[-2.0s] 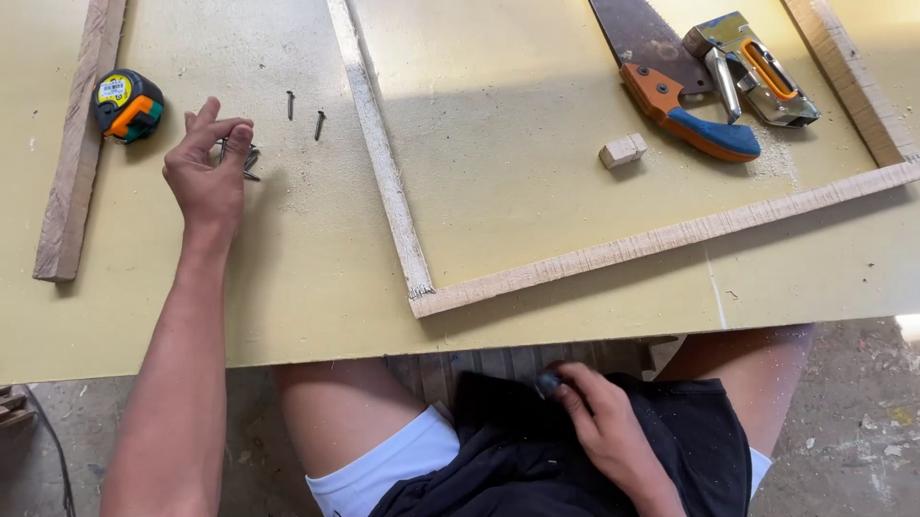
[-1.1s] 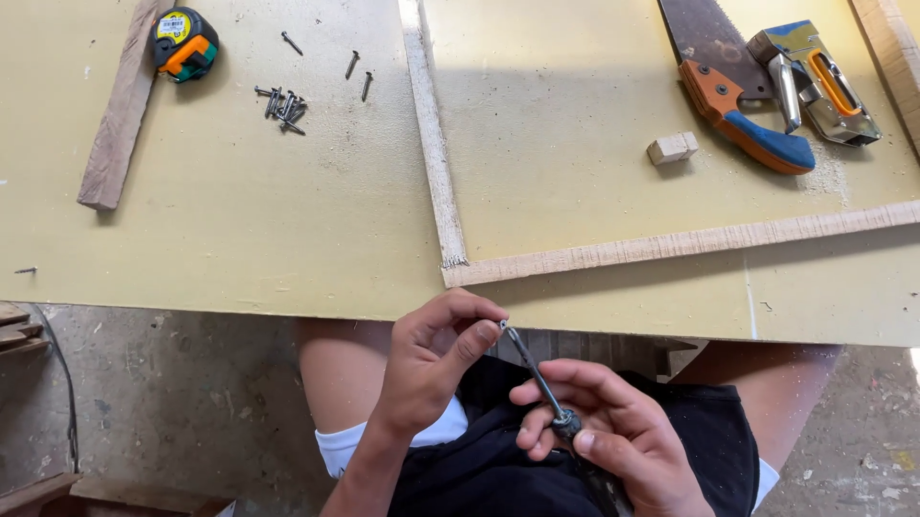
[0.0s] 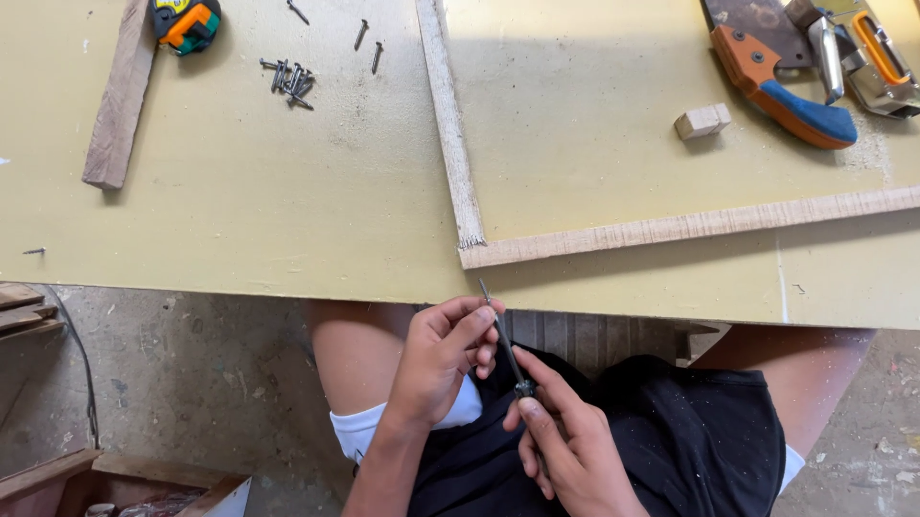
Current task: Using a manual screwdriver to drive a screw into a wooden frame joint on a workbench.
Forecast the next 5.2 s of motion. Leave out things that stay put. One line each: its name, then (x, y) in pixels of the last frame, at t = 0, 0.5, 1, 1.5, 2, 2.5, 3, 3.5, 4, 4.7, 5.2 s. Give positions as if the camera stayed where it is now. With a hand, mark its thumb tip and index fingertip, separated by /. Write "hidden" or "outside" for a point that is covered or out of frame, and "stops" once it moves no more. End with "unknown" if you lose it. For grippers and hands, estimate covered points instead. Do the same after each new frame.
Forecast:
black-handled screwdriver: (525, 389) (504, 349) (502, 335) (495, 334) (496, 334) (491, 335) (492, 338) (489, 338) (492, 335) (555, 398) (543, 400)
metal screw: (484, 290) (407, 222) (525, 134) (526, 138) (527, 144) (526, 143) (524, 142) (521, 142) (523, 143) (485, 224) (494, 287)
left hand: (490, 313)/(504, 310) (420, 234)/(422, 234) (518, 152)/(516, 153) (519, 157)/(515, 162) (519, 160)/(515, 168) (516, 160)/(513, 168) (515, 157)/(512, 167) (512, 156)/(510, 167) (515, 157)/(512, 168) (497, 244)/(507, 257) (501, 305)/(519, 300)
right hand: (526, 403)/(514, 347) (503, 364)/(498, 326) (498, 348)/(497, 316) (490, 345)/(495, 314) (492, 346)/(498, 315) (488, 345)/(488, 322) (502, 339)/(496, 320) (502, 337)/(493, 320) (493, 340)/(487, 320) (555, 414)/(548, 369) (542, 420)/(536, 371)

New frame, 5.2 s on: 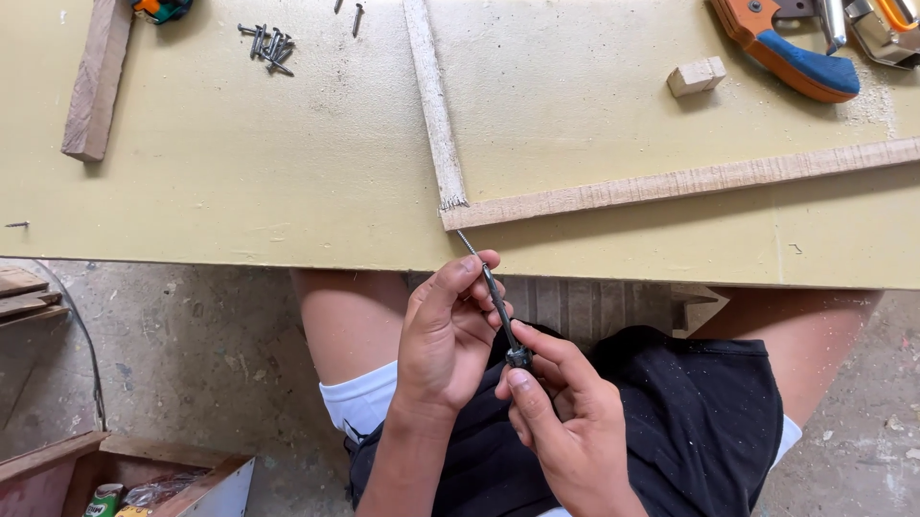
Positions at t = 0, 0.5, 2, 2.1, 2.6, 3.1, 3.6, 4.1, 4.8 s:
black-handled screwdriver: (517, 356) (495, 342) (483, 339) (480, 341) (479, 342) (475, 337) (483, 337) (473, 332) (475, 330)
left hand: (474, 260)/(495, 257) (472, 266)/(483, 273) (463, 260)/(479, 265) (461, 261)/(475, 267) (462, 262)/(469, 277) (465, 252)/(466, 267) (431, 202)/(433, 208) (459, 251)/(465, 264) (475, 269)/(467, 303)
right hand: (516, 376)/(511, 328) (491, 360)/(490, 319) (477, 353)/(478, 314) (466, 361)/(476, 317) (470, 355)/(482, 345) (468, 360)/(478, 358) (478, 353)/(484, 355) (464, 356)/(480, 359) (487, 338)/(471, 354)

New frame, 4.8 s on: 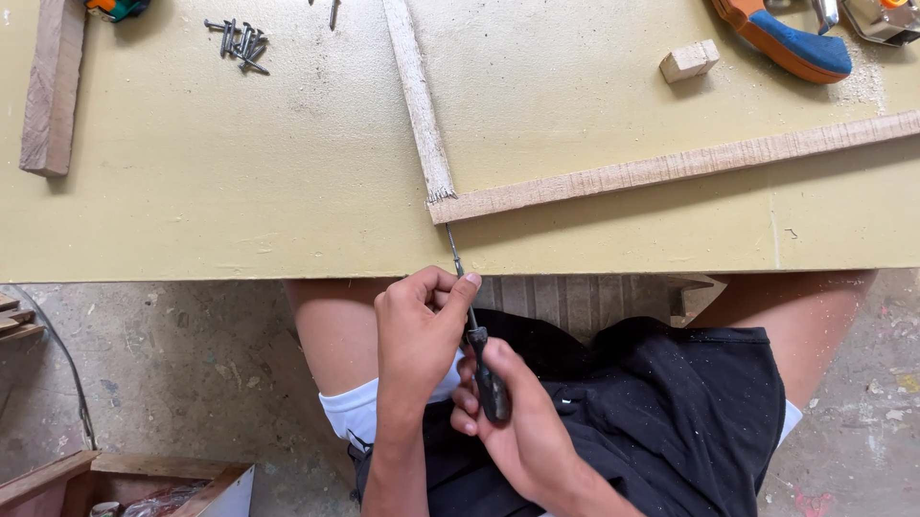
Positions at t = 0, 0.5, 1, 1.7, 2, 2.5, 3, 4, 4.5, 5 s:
black-handled screwdriver: (477, 336) (475, 339) (478, 332) (472, 325) (462, 319) (467, 327) (461, 325) (473, 324) (470, 326) (471, 313)
metal screw: (451, 241) (450, 245) (446, 239) (441, 231) (433, 229) (440, 230) (433, 232) (444, 231) (441, 233) (436, 224)
left hand: (473, 274)/(467, 309) (463, 293)/(481, 294) (477, 286)/(483, 309) (475, 287)/(483, 292) (458, 281)/(461, 300) (471, 288)/(470, 306) (460, 286)/(463, 308) (478, 282)/(468, 307) (476, 280)/(462, 306) (462, 288)/(469, 292)
right hand: (489, 343)/(474, 360) (501, 353)/(448, 371) (490, 366)/(467, 367) (495, 358)/(462, 375) (469, 377)/(479, 356) (466, 390)/(473, 379) (471, 386)/(473, 376) (487, 368)/(460, 363) (480, 377)/(479, 364) (502, 347)/(473, 346)

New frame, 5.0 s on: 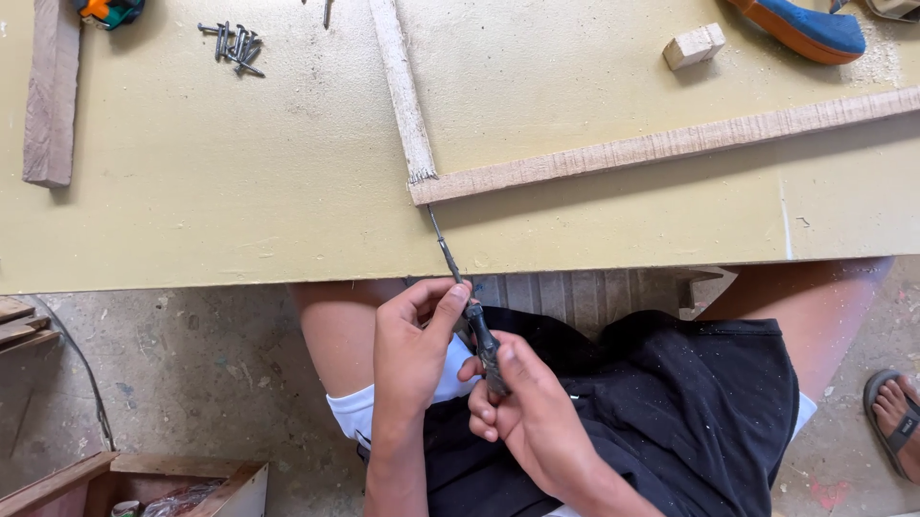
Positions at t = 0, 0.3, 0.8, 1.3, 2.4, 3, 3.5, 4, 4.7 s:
black-handled screwdriver: (473, 312) (471, 313) (468, 313) (463, 312) (469, 314) (466, 315) (488, 314) (539, 346) (538, 361)
metal screw: (434, 223) (433, 222) (434, 222) (433, 222) (430, 213) (432, 222) (442, 224) (492, 244) (504, 251)
wooden frame: (704, 138) (704, 138) (704, 138) (704, 138) (704, 138) (704, 138) (726, 139) (771, 145) (795, 145)
left hand: (463, 287)/(471, 291) (467, 284)/(463, 298) (460, 276)/(460, 291) (453, 278)/(452, 288) (434, 218)/(444, 243) (416, 193)/(428, 236) (436, 126)/(402, 174) (495, 130)/(484, 135) (504, 124)/(488, 140)
right hand: (505, 345)/(477, 344) (497, 351)/(482, 353) (477, 351)/(478, 350) (477, 349)/(472, 335) (469, 343)/(465, 327) (464, 342)/(464, 325) (484, 343)/(498, 303) (539, 382)/(552, 339) (550, 376)/(535, 343)

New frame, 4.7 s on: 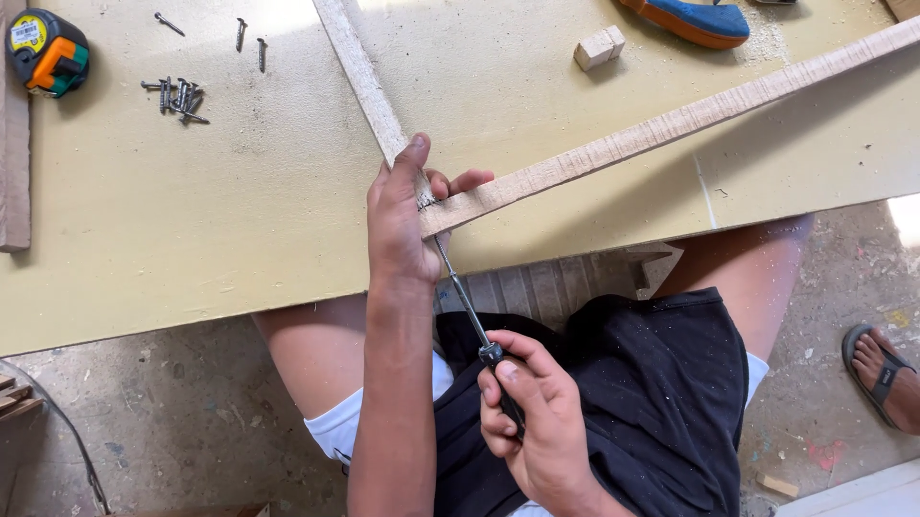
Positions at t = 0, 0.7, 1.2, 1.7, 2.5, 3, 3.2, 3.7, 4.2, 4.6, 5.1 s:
black-handled screwdriver: (490, 353) (500, 350) (515, 356) (505, 365) (514, 353) (517, 358) (519, 365) (526, 362) (536, 353) (531, 369) (523, 364)
metal screw: (443, 254) (447, 253) (467, 260) (467, 262) (467, 258) (477, 262) stops
wooden frame: (671, 125) (672, 123) (687, 127) stops
left hand: (421, 138)/(414, 154) (421, 135)/(425, 156) (434, 146)/(442, 157) (446, 153)/(443, 164) (439, 146)/(443, 162) (450, 151)/(452, 174) (450, 153)/(452, 176) (449, 154)/(448, 170) stops
right hand: (501, 365)/(488, 337) (505, 364)/(504, 353) (498, 375)/(520, 342) (507, 368)/(494, 363) (497, 362)/(510, 353) (511, 363)/(500, 365) (527, 354)/(497, 376) (520, 379)/(518, 366) (524, 363)/(533, 356) (545, 353)/(530, 376) (516, 367)/(519, 371)

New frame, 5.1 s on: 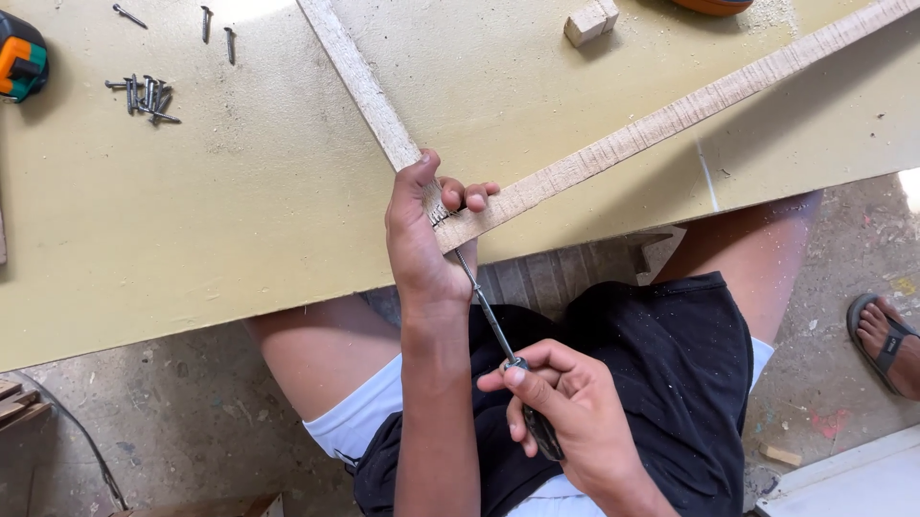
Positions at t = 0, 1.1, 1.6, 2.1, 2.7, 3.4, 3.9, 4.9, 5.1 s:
black-handled screwdriver: (516, 368) (528, 369) (533, 369) (533, 366) (531, 361) (519, 335) (502, 337) (480, 312) (479, 311)
metal screw: (466, 269) (470, 273) (472, 275) (472, 273) (472, 271) (455, 257) (443, 256) (469, 103) (467, 111)
wooden frame: (680, 113) (691, 117) (693, 118) (691, 118) (686, 120) (680, 113) (658, 124) (649, 124) (647, 126)
left hand: (429, 155)/(431, 163) (434, 163)/(431, 168) (436, 163)/(433, 169) (436, 164)/(433, 171) (435, 164)/(432, 171) (423, 149)/(431, 167) (449, 257)/(419, 237) (471, 116)/(476, 90) (470, 125)/(473, 99)
right hand: (508, 372)/(512, 374) (536, 351)/(512, 368) (528, 369)/(524, 372) (545, 335)/(502, 342) (517, 365)/(532, 358) (516, 312)/(502, 329) (496, 331)/(483, 336) (480, 332)/(472, 300) (477, 327)/(472, 299)

